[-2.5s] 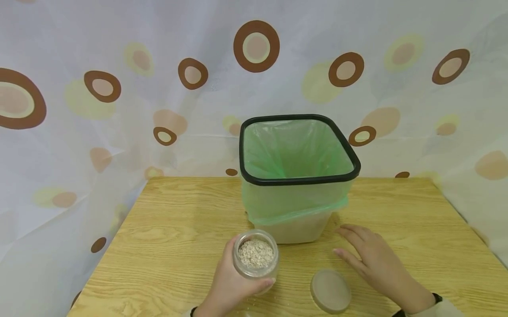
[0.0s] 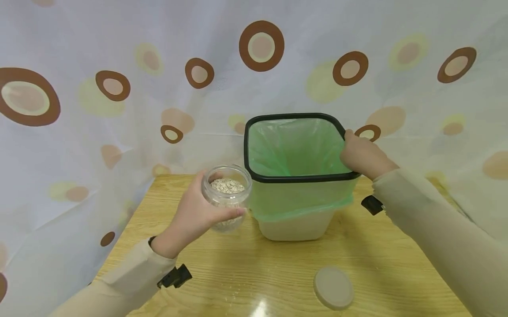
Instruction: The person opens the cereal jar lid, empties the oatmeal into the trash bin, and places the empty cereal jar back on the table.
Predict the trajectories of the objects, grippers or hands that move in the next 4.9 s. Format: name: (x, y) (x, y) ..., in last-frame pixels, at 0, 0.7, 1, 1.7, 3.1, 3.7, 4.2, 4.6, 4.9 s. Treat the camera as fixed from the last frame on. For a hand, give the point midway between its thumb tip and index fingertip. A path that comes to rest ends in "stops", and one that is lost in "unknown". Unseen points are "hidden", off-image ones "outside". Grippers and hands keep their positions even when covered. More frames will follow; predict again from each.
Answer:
clear plastic cereal jar: (227, 197) (220, 147) (229, 132) (243, 129) (246, 129) stops
left hand: (239, 188) (236, 146) (244, 135) (259, 126) (261, 128) (260, 127) (262, 127) stops

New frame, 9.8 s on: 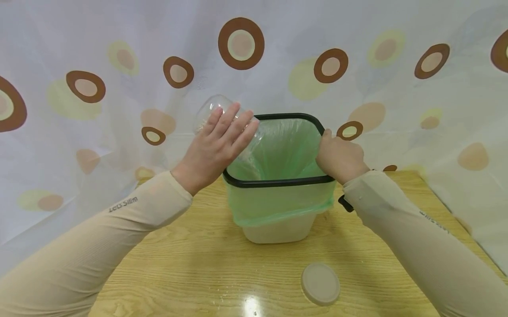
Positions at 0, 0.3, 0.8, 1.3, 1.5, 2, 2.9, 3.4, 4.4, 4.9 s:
clear plastic cereal jar: (228, 126) (232, 126) (232, 126) (231, 125) (232, 123) (227, 119) (234, 122) (238, 125) stops
left hand: (248, 128) (253, 130) (254, 129) (253, 128) (253, 125) (250, 126) (256, 126) (260, 128) stops

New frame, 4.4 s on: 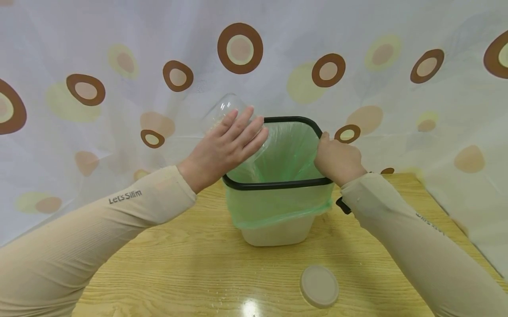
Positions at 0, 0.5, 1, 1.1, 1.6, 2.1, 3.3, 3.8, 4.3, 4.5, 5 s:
clear plastic cereal jar: (236, 128) (237, 127) (239, 129) (239, 129) (242, 132) (241, 129) (234, 121) (233, 124) (242, 122) (243, 114) (246, 126)
left hand: (258, 130) (260, 131) (260, 133) (260, 134) (262, 136) (262, 135) (260, 130) (256, 129) (268, 130) (270, 129) (269, 135)

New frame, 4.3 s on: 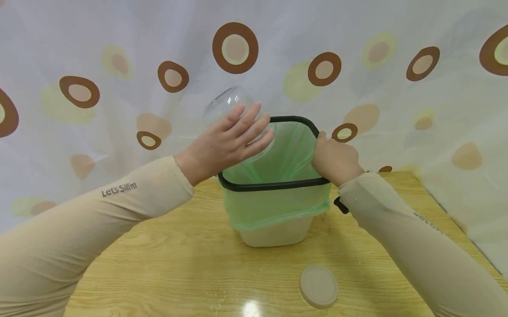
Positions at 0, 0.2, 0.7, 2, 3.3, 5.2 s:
clear plastic cereal jar: (237, 122) (238, 114) (241, 126) (227, 115) (235, 127) (246, 132)
left hand: (264, 129) (266, 128) (265, 135) (252, 124) (256, 132) (267, 139)

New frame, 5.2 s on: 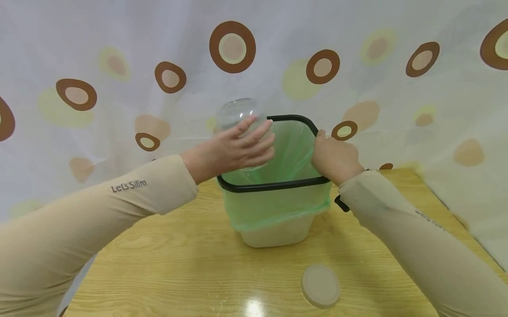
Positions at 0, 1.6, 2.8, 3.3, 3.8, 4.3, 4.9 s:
clear plastic cereal jar: (245, 132) (234, 119) hidden (221, 111) (225, 125) (217, 131) (198, 147)
left hand: (265, 139) (261, 129) unknown

